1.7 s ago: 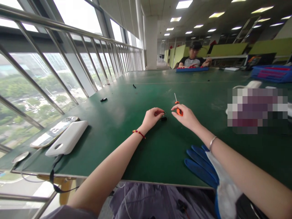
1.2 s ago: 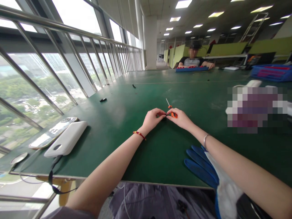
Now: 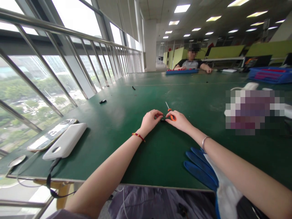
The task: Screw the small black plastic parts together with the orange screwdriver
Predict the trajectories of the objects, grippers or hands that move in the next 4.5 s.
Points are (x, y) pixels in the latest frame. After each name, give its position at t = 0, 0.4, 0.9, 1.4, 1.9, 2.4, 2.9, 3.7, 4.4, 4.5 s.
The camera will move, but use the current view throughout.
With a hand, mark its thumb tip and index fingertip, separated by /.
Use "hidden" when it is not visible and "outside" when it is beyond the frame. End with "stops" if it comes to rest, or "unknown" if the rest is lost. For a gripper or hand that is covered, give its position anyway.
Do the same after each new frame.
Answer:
small black plastic part: (163, 119) (165, 119) (163, 120) (152, 112) (107, 112) (106, 116) stops
left hand: (162, 117)/(163, 116) (165, 119)/(166, 119) (164, 121)/(163, 121) (150, 114)/(151, 115) (110, 113)/(109, 114) (105, 114)/(103, 114) stops

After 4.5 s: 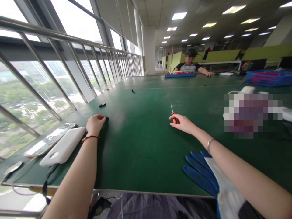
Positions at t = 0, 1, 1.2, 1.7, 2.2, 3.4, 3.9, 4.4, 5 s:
orange and black screwdriver: (175, 118) (175, 116) (176, 114) (184, 112) (183, 116) (180, 116) (181, 117) (180, 117) (179, 119)
small black plastic part: (107, 119) (123, 120) (149, 122) (164, 125) (164, 125) stops
left hand: (106, 118)/(104, 119) (123, 119)/(123, 120) (149, 122)/(150, 123) (166, 127)/(167, 126) (165, 126)/(167, 126) (163, 126)/(165, 124) stops
right hand: (171, 124)/(170, 121) (170, 120)/(170, 115) (170, 116)/(170, 115) (178, 112)/(182, 115) (177, 115)/(179, 118) (174, 117)/(176, 113) (173, 116)/(175, 112) (172, 116)/(174, 113) (170, 118)/(171, 118)

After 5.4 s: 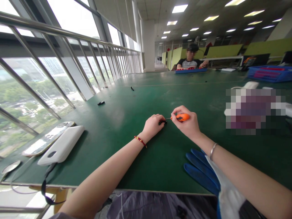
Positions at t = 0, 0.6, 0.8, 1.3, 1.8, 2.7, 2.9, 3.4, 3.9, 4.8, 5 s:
orange and black screwdriver: (181, 117) (181, 117) (181, 117) (180, 114) (181, 116) (182, 118) (179, 113) (180, 114) (180, 116) (179, 112) (182, 118)
right hand: (172, 115)/(174, 116) (173, 114)/(178, 118) (173, 114)/(178, 118) (172, 116)/(177, 112) (173, 115)/(175, 113) (171, 115)/(174, 113) (173, 116)/(175, 108) (173, 116)/(175, 108) (172, 116)/(175, 107) (173, 115)/(175, 107) (171, 115)/(174, 114)

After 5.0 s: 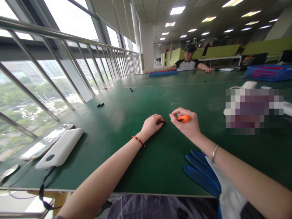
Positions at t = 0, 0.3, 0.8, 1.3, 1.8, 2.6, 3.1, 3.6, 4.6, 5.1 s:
orange and black screwdriver: (181, 119) (179, 113) (181, 116) (180, 115) (180, 113) (181, 117) (181, 117) (179, 116) stops
right hand: (170, 116)/(173, 115) (172, 116)/(175, 107) (172, 116)/(175, 106) (172, 117)/(174, 107) (172, 117)/(174, 107) (171, 115)/(173, 114) (172, 117)/(175, 108) (171, 117)/(172, 112) (174, 117)/(178, 119) (171, 116)/(173, 119)

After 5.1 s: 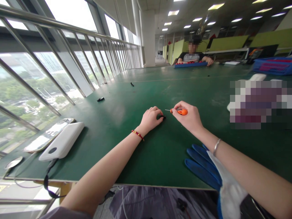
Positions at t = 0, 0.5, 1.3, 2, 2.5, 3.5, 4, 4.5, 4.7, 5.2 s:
right hand: (173, 110)/(175, 113) (175, 110)/(177, 115) (174, 110)/(177, 115) (174, 110)/(177, 115) (173, 112)/(176, 105) (174, 111)/(175, 107) (173, 112)/(174, 110) (172, 112)/(173, 115) stops

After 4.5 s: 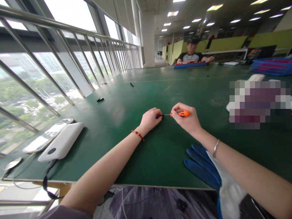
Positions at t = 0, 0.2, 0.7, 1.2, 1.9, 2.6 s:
right hand: (172, 112)/(173, 115) (172, 113)/(173, 115) (171, 112)/(173, 115) (171, 112)/(173, 113) (172, 111)/(175, 107) (172, 111)/(173, 109)

